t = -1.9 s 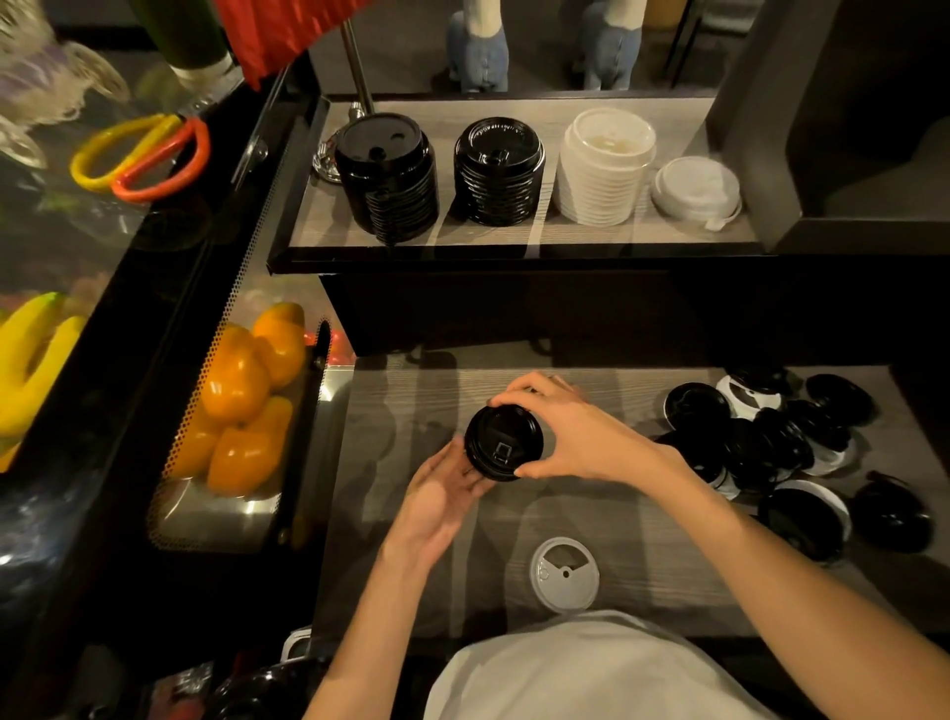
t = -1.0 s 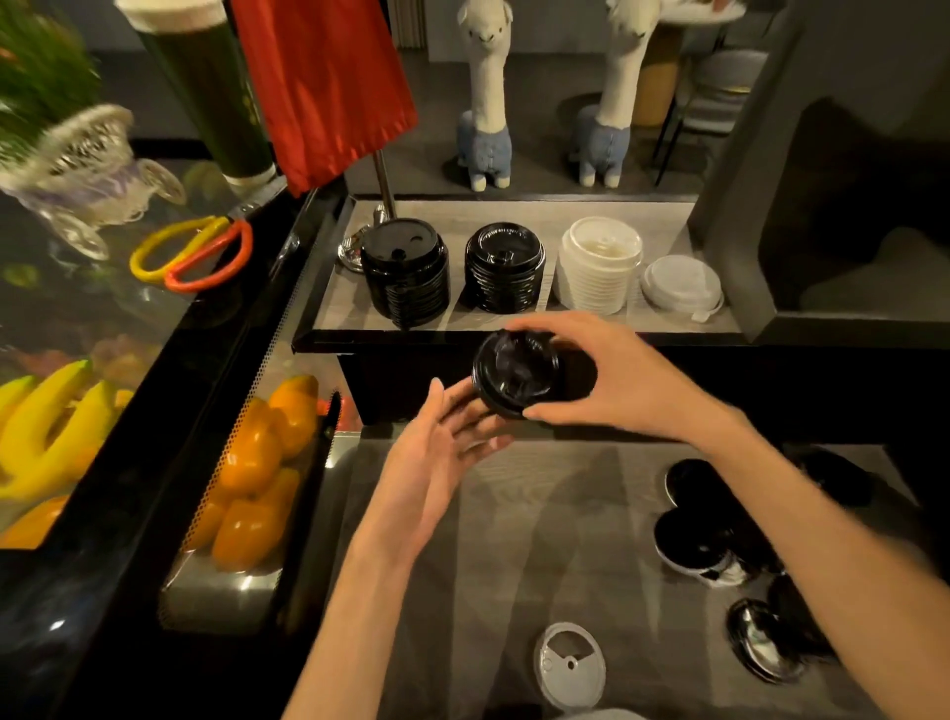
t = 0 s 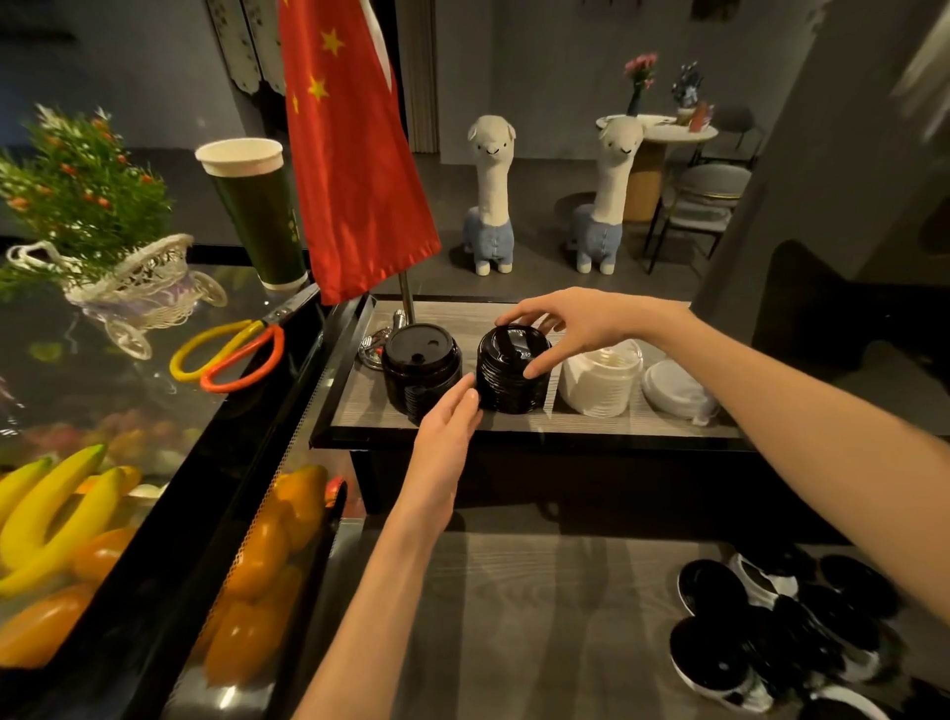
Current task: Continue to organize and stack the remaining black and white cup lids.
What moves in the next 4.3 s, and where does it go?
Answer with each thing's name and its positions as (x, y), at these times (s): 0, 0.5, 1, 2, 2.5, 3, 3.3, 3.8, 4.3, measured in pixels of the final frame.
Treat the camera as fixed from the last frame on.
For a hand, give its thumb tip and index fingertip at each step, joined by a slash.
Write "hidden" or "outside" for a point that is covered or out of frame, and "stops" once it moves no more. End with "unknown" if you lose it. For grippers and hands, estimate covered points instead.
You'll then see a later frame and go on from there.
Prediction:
white cup lid: outside outside outside outside (673, 718) outside (736, 697) (544, 523) (411, 454)
black cup lid: hidden hidden hidden outside outside outside (839, 703) (642, 410) (421, 329)
left hand: (475, 394)/(470, 374) (481, 391)/(472, 367) (535, 561)/(541, 557) outside/(589, 694) outside/(635, 674) (695, 713)/(687, 699) (721, 682)/(698, 647) (525, 515)/(528, 465) (390, 441)/(386, 387)
right hand: (521, 371)/(496, 324) (522, 365)/(498, 299) (656, 536)/(639, 511) outside outside/(856, 698) outside/(863, 691) outside/(816, 644) (640, 443)/(632, 362) (424, 346)/(414, 298)

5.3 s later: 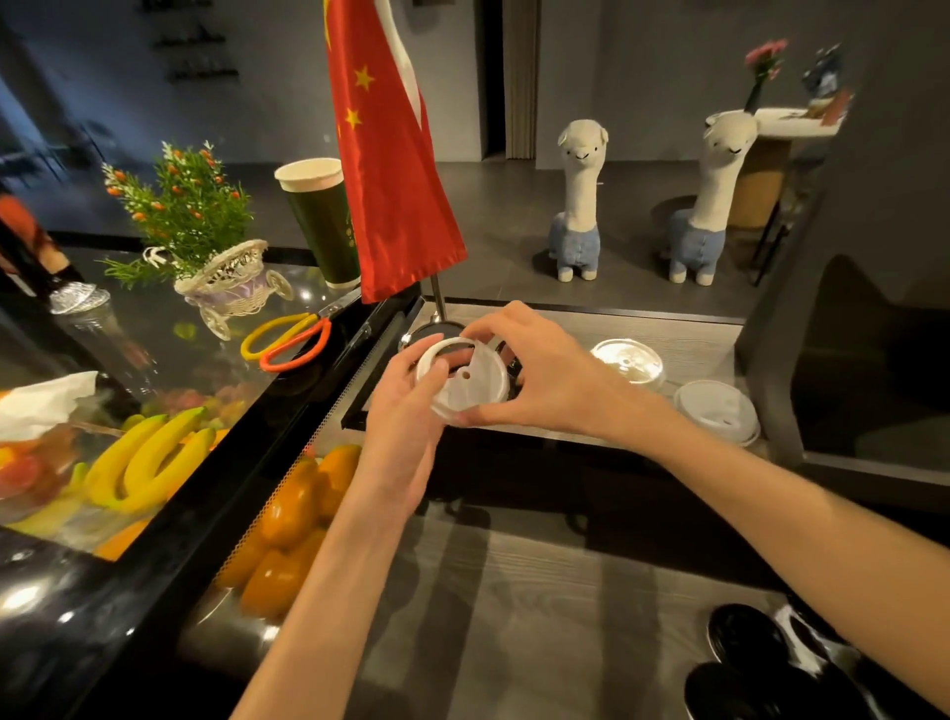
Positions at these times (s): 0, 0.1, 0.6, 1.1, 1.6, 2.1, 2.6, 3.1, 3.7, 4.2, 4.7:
white cup lid: (462, 380) (486, 370) (555, 322) (629, 353) (628, 361) stops
black cup lid: (718, 693) (718, 693) (718, 693) (718, 693) (718, 693) (718, 693) (737, 700) (700, 657) (677, 641) (646, 661) (635, 655)
black cup lid: hidden hidden hidden hidden hidden outside outside (851, 692) (778, 676) (737, 664) (766, 662)
left hand: (445, 359)/(441, 337) (453, 340)/(461, 331) (529, 320)/(530, 321) (601, 405)/(599, 368) (609, 405)/(606, 371) (632, 498)/(645, 487) outside/(732, 672) outside/(706, 628) (710, 660)/(695, 599) (663, 613)/(675, 602) (650, 616)/(673, 597)
right hand: (457, 422)/(458, 342) (492, 413)/(473, 331) (565, 348)/(544, 274) (646, 371)/(607, 324) (645, 377)/(602, 339) (711, 483)/(694, 454) outside/(780, 652) outside/(807, 622) (747, 713)/(739, 602) (708, 714)/(704, 595) (738, 692)/(734, 591)

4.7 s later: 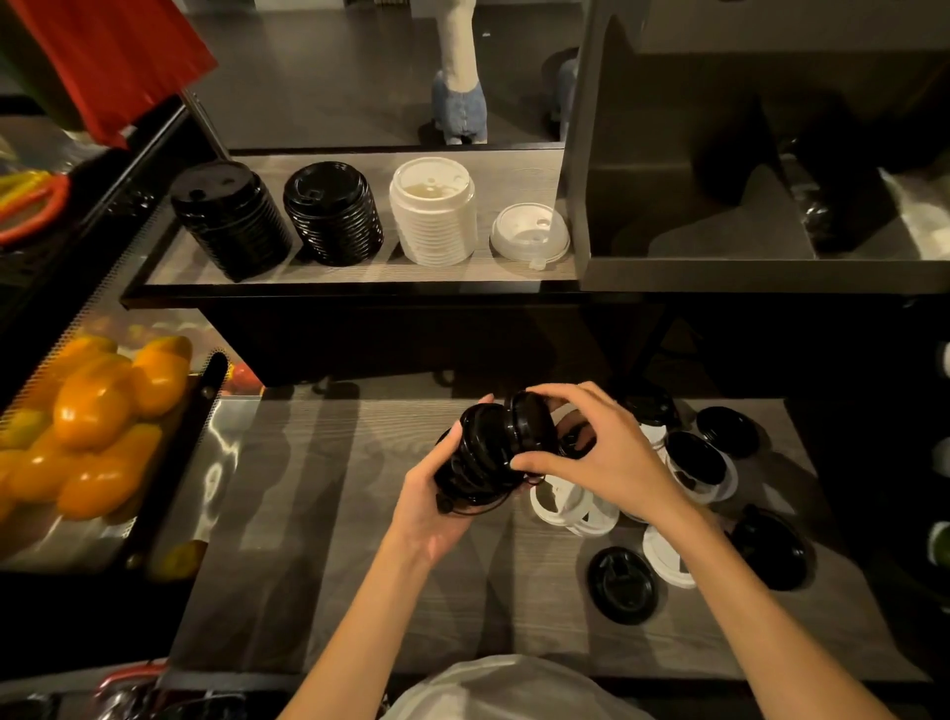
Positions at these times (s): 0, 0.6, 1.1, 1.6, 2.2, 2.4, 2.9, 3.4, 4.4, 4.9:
black cup lid: (469, 466) (470, 470) (417, 408) (169, 304) (170, 285) (172, 287) (154, 252) (204, 112) (202, 175) (207, 176)
black cup lid: (530, 430) (502, 435) (443, 373) (225, 142) (199, 179) (204, 179) (166, 165) (166, 165) hidden hidden
left hand: (466, 427)/(493, 410) (481, 426)/(495, 398) (398, 346)/(437, 326) (148, 249)/(176, 241) (141, 223)/(170, 233) (132, 221)/(173, 225) (43, 204)/(147, 202) (92, 148)/(189, 168) (115, 228)/(154, 221) (482, 452)/(482, 434)
right hand: (518, 463)/(529, 388) (510, 476)/(510, 393) (452, 412)/(450, 328) (232, 170)/(229, 104) (201, 189)/(192, 148) (220, 197)/(192, 149) (144, 209)/(90, 145) (214, 127)/(175, 50) (185, 160)/(150, 109) (551, 443)/(541, 420)

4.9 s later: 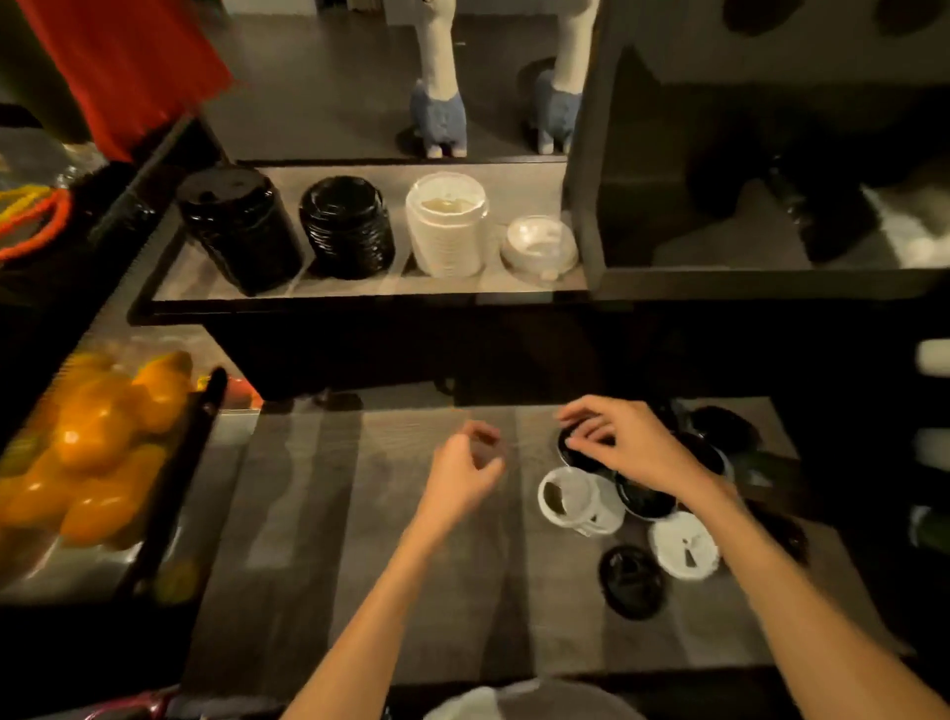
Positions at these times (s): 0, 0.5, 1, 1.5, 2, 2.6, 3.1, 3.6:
white cup lid: (567, 496) (570, 495) (519, 526) (538, 514) (524, 483) (489, 481) (509, 473) (512, 469)
white cup lid: (603, 509) (601, 509) (594, 516) (579, 501) (547, 508) (537, 505) (534, 471) (534, 466)
left hand: (498, 460)/(498, 442) (574, 529)/(564, 467) (497, 512)/(483, 498) (527, 496)/(511, 508) (509, 471)/(540, 492) (469, 464)/(505, 471) (498, 448)/(536, 449) (504, 443)/(539, 446)
right hand: (567, 449)/(557, 426) (606, 536)/(597, 470) (590, 549)/(595, 481) (573, 535)/(568, 462) (536, 547)/(532, 471) (527, 542)/(521, 465) (516, 515)/(520, 420) (516, 519)/(524, 419)

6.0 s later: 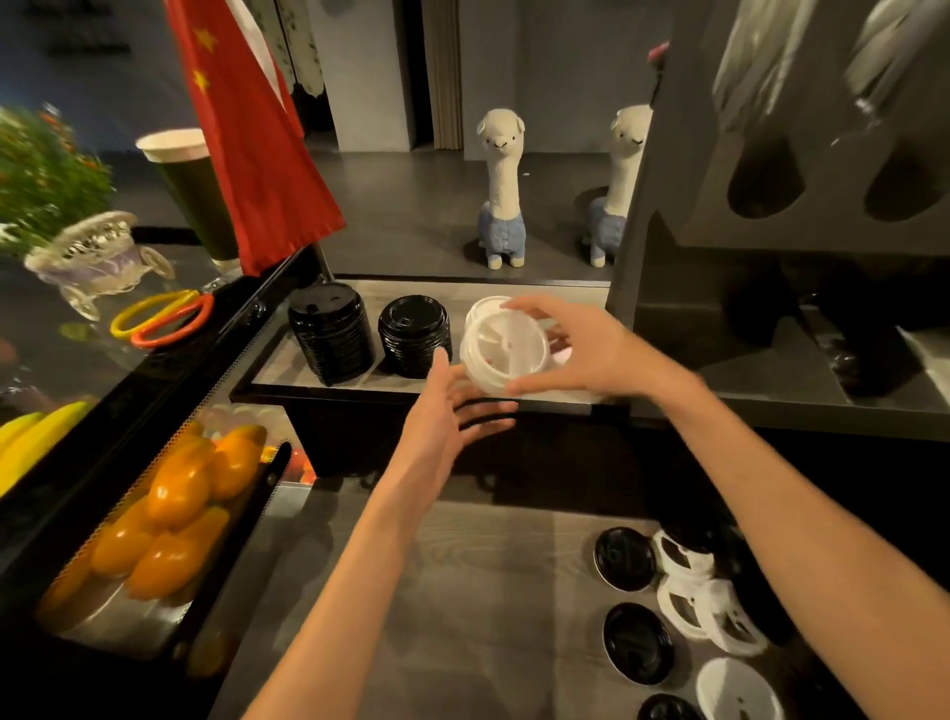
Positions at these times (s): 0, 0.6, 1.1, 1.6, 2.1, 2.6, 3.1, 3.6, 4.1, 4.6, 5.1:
white cup lid: (502, 356) (500, 313) (501, 314) hidden hidden hidden hidden hidden hidden hidden hidden
white cup lid: (506, 347) (501, 303) stops
black cup lid: (638, 643) (638, 643) (638, 643) (638, 643) (638, 643) (643, 625) (585, 575) (564, 567) (554, 560) (477, 451) (393, 308)
black cup lid: (625, 558) (625, 558) (625, 558) (625, 558) (625, 558) (626, 551) (625, 543) (587, 558) (554, 550) (487, 443) (410, 299)
left hand: (447, 352)/(489, 365) (492, 348)/(471, 316) (497, 347)/(472, 305) (486, 358)/(466, 301) (581, 597)/(582, 572) (635, 663)/(641, 586) (575, 567)/(570, 546) (540, 538)/(573, 536) (526, 526)/(554, 506) (440, 428)/(464, 401) (352, 344)/(375, 335)
right hand: (508, 390)/(502, 313) (527, 323)/(473, 291) (536, 325)/(475, 297) (534, 319)/(481, 270) (635, 575)/(624, 553) (633, 583)/(627, 526) (622, 572)/(631, 511) (580, 598)/(592, 518) (548, 594)/(560, 511) (461, 492)/(470, 404) (415, 334)/(393, 271)

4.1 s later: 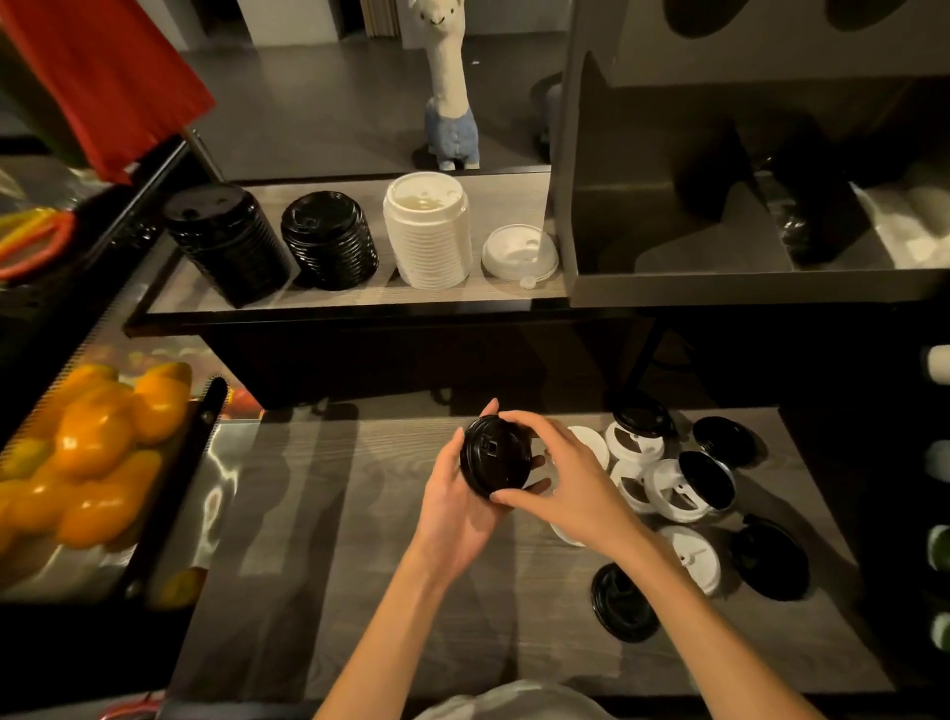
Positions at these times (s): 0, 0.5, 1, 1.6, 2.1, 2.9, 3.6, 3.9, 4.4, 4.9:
black cup lid: (490, 462) (391, 357) (288, 203) (302, 212) hidden hidden hidden hidden hidden hidden
black cup lid: (497, 453) (406, 350) (302, 192) (313, 205) stops
white cup lid: (568, 531) (568, 531) (568, 531) (568, 531) (568, 531) (580, 510) (489, 470) (499, 468) (480, 471) (481, 477)
white cup lid: (588, 447) (588, 447) (588, 447) (588, 447) (588, 447) (580, 451) (551, 445) (517, 465) (490, 466) (489, 473)
left hand: (468, 433)/(498, 411) (354, 339)/(385, 308) (239, 253)/(271, 241) (274, 246)/(271, 231) (298, 290)/(320, 285) (584, 548)/(575, 474) (494, 491)/(483, 442) (510, 512)/(492, 436) (493, 494)/(478, 439) (469, 479)/(488, 440)
right hand: (494, 495)/(502, 414) (383, 405)/(385, 309) (317, 236)/(281, 159) (350, 231)/(280, 198) (340, 220)/(316, 172) (597, 481)/(578, 422) (536, 474)/(546, 414) (503, 495)/(510, 428) (490, 510)/(492, 415) (499, 519)/(487, 421)

